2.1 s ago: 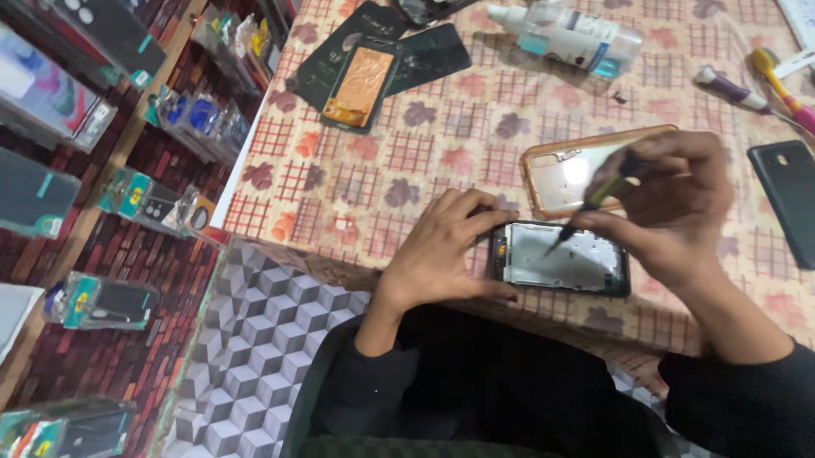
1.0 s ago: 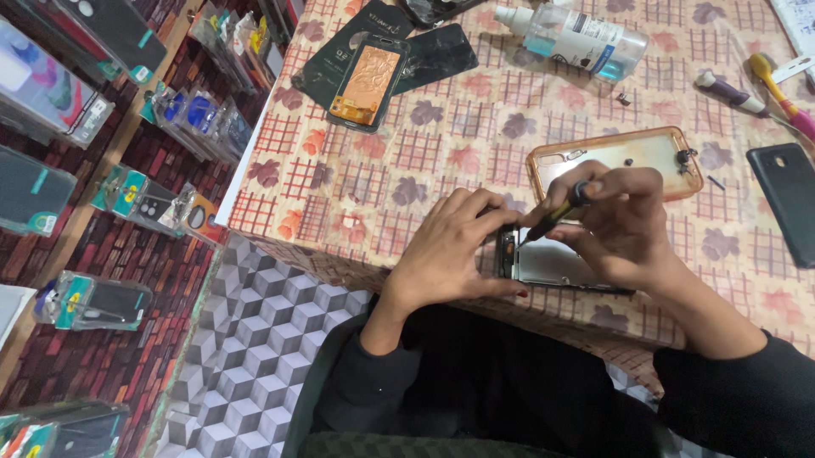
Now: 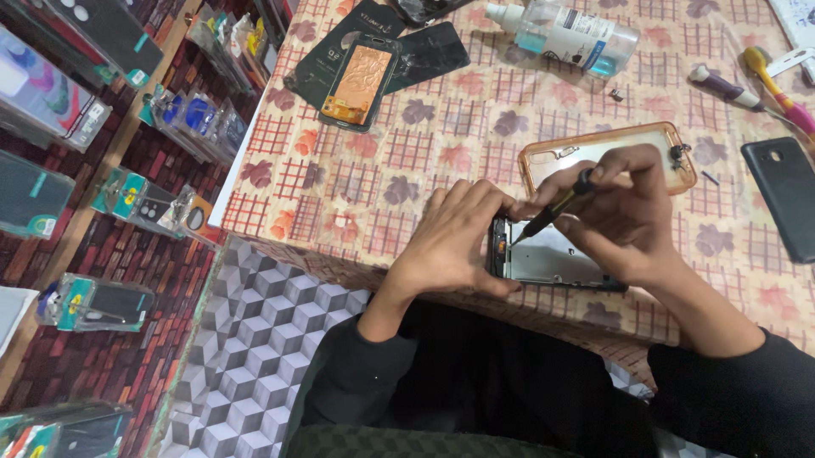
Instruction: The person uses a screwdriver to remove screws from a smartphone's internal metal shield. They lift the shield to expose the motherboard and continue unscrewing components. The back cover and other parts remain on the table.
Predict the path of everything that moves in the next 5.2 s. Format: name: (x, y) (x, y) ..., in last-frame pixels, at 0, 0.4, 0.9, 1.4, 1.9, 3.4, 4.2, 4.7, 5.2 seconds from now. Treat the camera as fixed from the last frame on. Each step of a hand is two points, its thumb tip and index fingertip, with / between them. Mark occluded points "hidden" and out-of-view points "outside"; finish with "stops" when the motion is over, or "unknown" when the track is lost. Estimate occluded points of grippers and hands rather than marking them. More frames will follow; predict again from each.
black and green screwdriver: (551, 211) (557, 198) (600, 200) (601, 199) (660, 141) (664, 145) (661, 154) (661, 155) (681, 147)
silver metal shield plate: (554, 256) (556, 251) (557, 249) (557, 241) (597, 177) (607, 137) (606, 140) (603, 145) (602, 152)
left hand: (512, 301)/(507, 208) (507, 289)/(514, 211) (511, 281)/(517, 210) (510, 251)/(523, 201) (531, 161)/(547, 126) (564, 132)/(586, 82) (563, 133)/(569, 72) (561, 134)/(549, 82) (557, 134)/(562, 67)
right hand: (563, 223)/(597, 177) (565, 204)/(610, 159) (564, 233)/(551, 167) (559, 226)/(556, 165) (619, 164)/(627, 103) (651, 135)/(652, 115) (648, 139)/(645, 123) (641, 145)/(645, 117) (624, 149)/(656, 99)

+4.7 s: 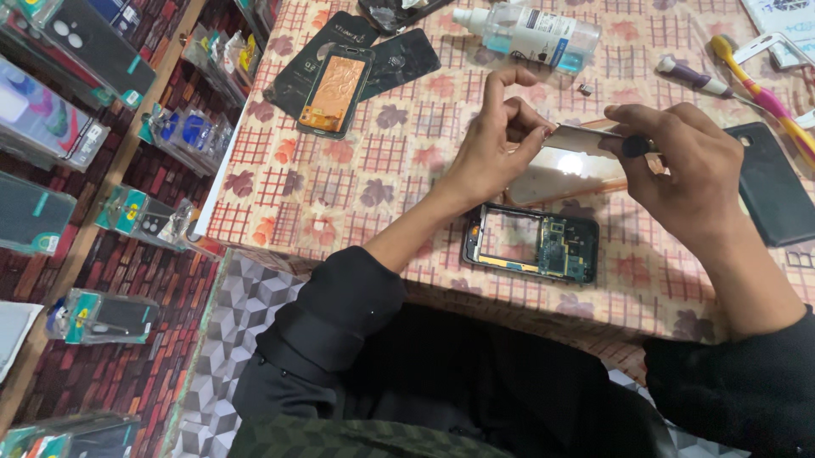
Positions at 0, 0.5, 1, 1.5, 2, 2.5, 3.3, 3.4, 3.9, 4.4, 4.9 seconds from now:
black and green screwdriver: (639, 146) (660, 137) (640, 145) (680, 151) (575, 222) (586, 234) (577, 240) (577, 241) (578, 244) (582, 236) (565, 236)
opened smartphone body: (530, 244) (530, 244) (530, 244) (530, 244) (535, 248) (549, 249) (563, 258) (564, 258) (568, 259) (571, 262) (570, 269)
silver metal shield plate: (587, 140) (586, 147) (586, 139) (590, 177) (534, 247) (550, 249) (556, 258) (555, 258) (561, 262) (569, 263) (567, 269)
left hand: (546, 131)/(530, 80) (541, 131)/(539, 65) (540, 133)/(537, 71) (498, 130)/(501, 105) (482, 280)/(471, 209) (497, 289)/(481, 218) (509, 304)/(498, 240) (509, 304)/(497, 239) (509, 301)/(498, 241) (517, 298)/(510, 253) (513, 293)/(508, 262)
right hand: (621, 137)/(620, 110) (605, 142)/(632, 92) (616, 142)/(620, 115) (620, 158)/(624, 143) (551, 239)/(534, 215) (555, 242)/(546, 227) (551, 292)/(530, 229) (552, 292)/(532, 231) (567, 302)/(534, 244) (572, 300)/(537, 230) (561, 304)/(524, 231)

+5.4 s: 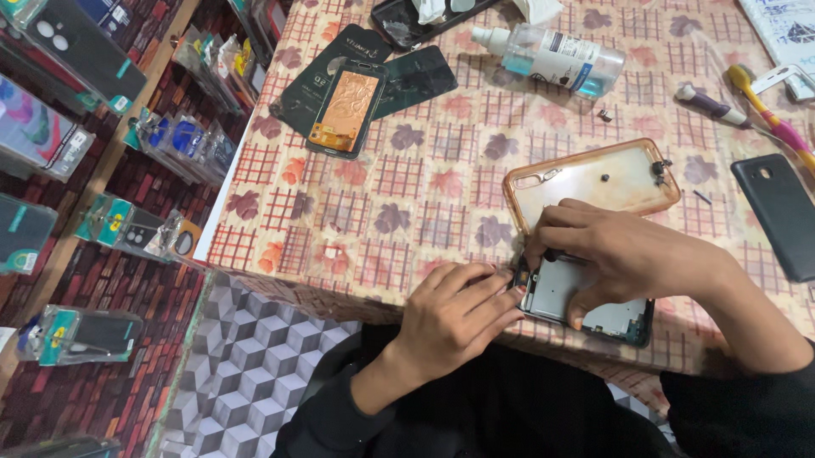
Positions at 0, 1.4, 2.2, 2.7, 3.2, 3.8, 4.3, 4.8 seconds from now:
black and green screwdriver: (555, 256) (565, 260) (565, 265) (570, 251) (589, 220) (589, 228) (561, 247) (578, 238)
silver metal shield plate: (576, 294) (581, 305) stops
left hand: (519, 314)/(514, 292) (518, 310)/(511, 298) (519, 311)/(513, 297) (535, 331)/(539, 301) (539, 351)/(549, 310) (540, 346)/(551, 307) (542, 338)/(556, 301) (540, 339)/(552, 302)
right hand: (570, 329)/(529, 262) (557, 333)/(536, 264) (561, 337)/(536, 273) (550, 275)/(522, 253) (592, 219)/(634, 183) (580, 231)/(628, 198) (571, 268)/(598, 230) (590, 256)/(626, 212)

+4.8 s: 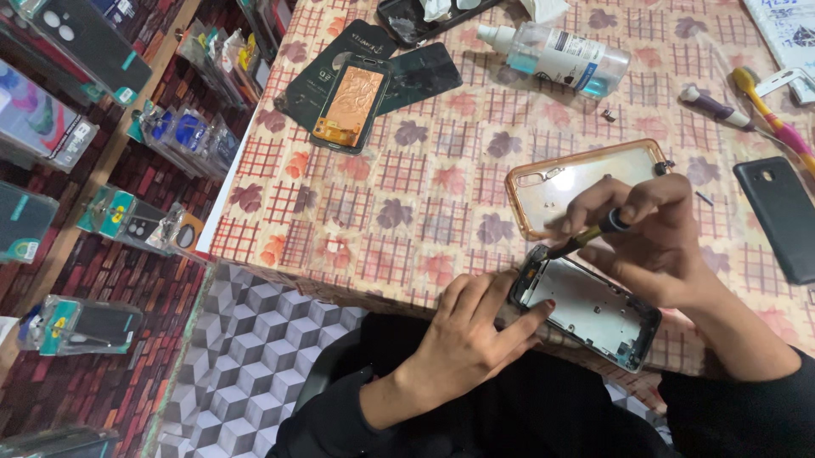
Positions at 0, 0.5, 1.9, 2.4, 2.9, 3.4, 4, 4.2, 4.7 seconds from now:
black and green screwdriver: (579, 238) (582, 225) (586, 217) (582, 216) (587, 214) (575, 200) (573, 201) (570, 209) (562, 222)
left hand: (539, 338)/(552, 302) (535, 340)/(546, 304) (538, 340)/(548, 303) (536, 340)/(546, 303) (537, 339)/(547, 302) (536, 338)/(547, 297) (508, 261)/(512, 242) (510, 266)/(508, 251) (510, 272)/(511, 249)
right hand: (590, 256)/(627, 213) (585, 241)/(626, 196) (598, 224)/(641, 182) (592, 226)/(630, 181) (592, 223)/(638, 179) (579, 207)/(618, 151) (568, 213)/(616, 155) (562, 224)/(611, 170) (570, 247)/(598, 194)

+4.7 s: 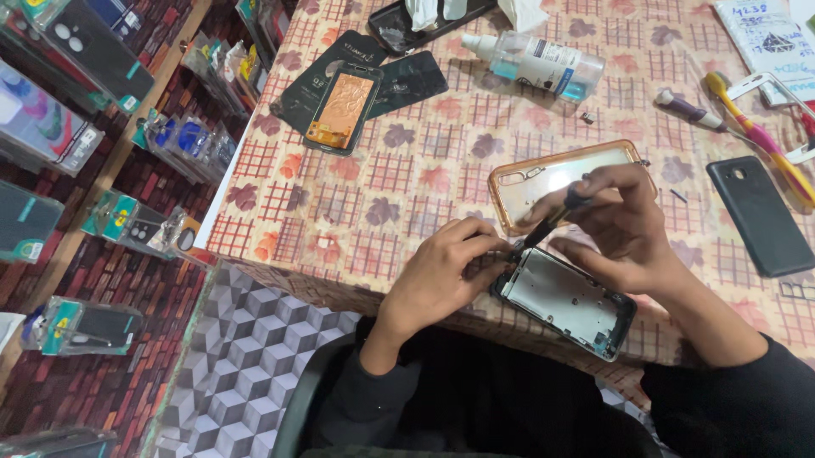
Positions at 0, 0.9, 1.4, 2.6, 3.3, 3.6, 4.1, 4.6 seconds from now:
black and green screwdriver: (549, 223) (543, 209) (549, 202) (563, 183) (564, 209) (555, 217) (550, 232) (550, 255)
left hand: (502, 272)/(502, 250) (492, 244)/(502, 223) (483, 250)/(504, 224) (504, 239)/(503, 224) (516, 268)/(518, 221) (514, 312)/(528, 221) (524, 323)/(525, 236) (525, 323)/(535, 246)
right hand: (558, 247)/(582, 195) (543, 227)/(577, 183) (557, 212)/(586, 161) (571, 190)/(609, 142) (570, 214)/(609, 165) (553, 238)/(586, 187) (553, 256)/(584, 205) (542, 282)/(584, 237)

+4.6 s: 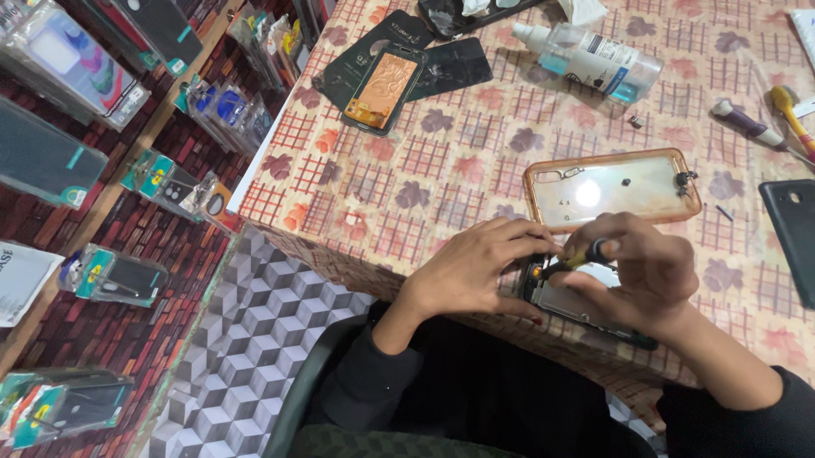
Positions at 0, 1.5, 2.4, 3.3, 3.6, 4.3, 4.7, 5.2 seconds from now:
black and green screwdriver: (573, 260) (573, 245) (574, 243) (586, 236) (613, 213) (627, 160) (616, 199) (619, 197)
opened smartphone body: (588, 299) (589, 296) (588, 296) (585, 294) (587, 292) (568, 286) stops
small black phone component: (532, 276) (532, 276) (532, 276) (528, 266) (530, 264) (535, 208) (580, 151) (568, 158)
left hand: (538, 325)/(557, 249) (537, 323)/(551, 232) (537, 318)/(554, 235) (537, 322)/(540, 230) (535, 305)/(542, 230) (518, 226)/(534, 170) (565, 160)/(577, 143) (558, 170)/(591, 160)
right hand: (561, 286)/(612, 246) (586, 260)/(612, 218) (575, 266)/(616, 214) (584, 260)/(638, 207) (616, 220)/(677, 178) (641, 158)/(684, 109) (600, 164)/(605, 135) (604, 164)/(612, 134)

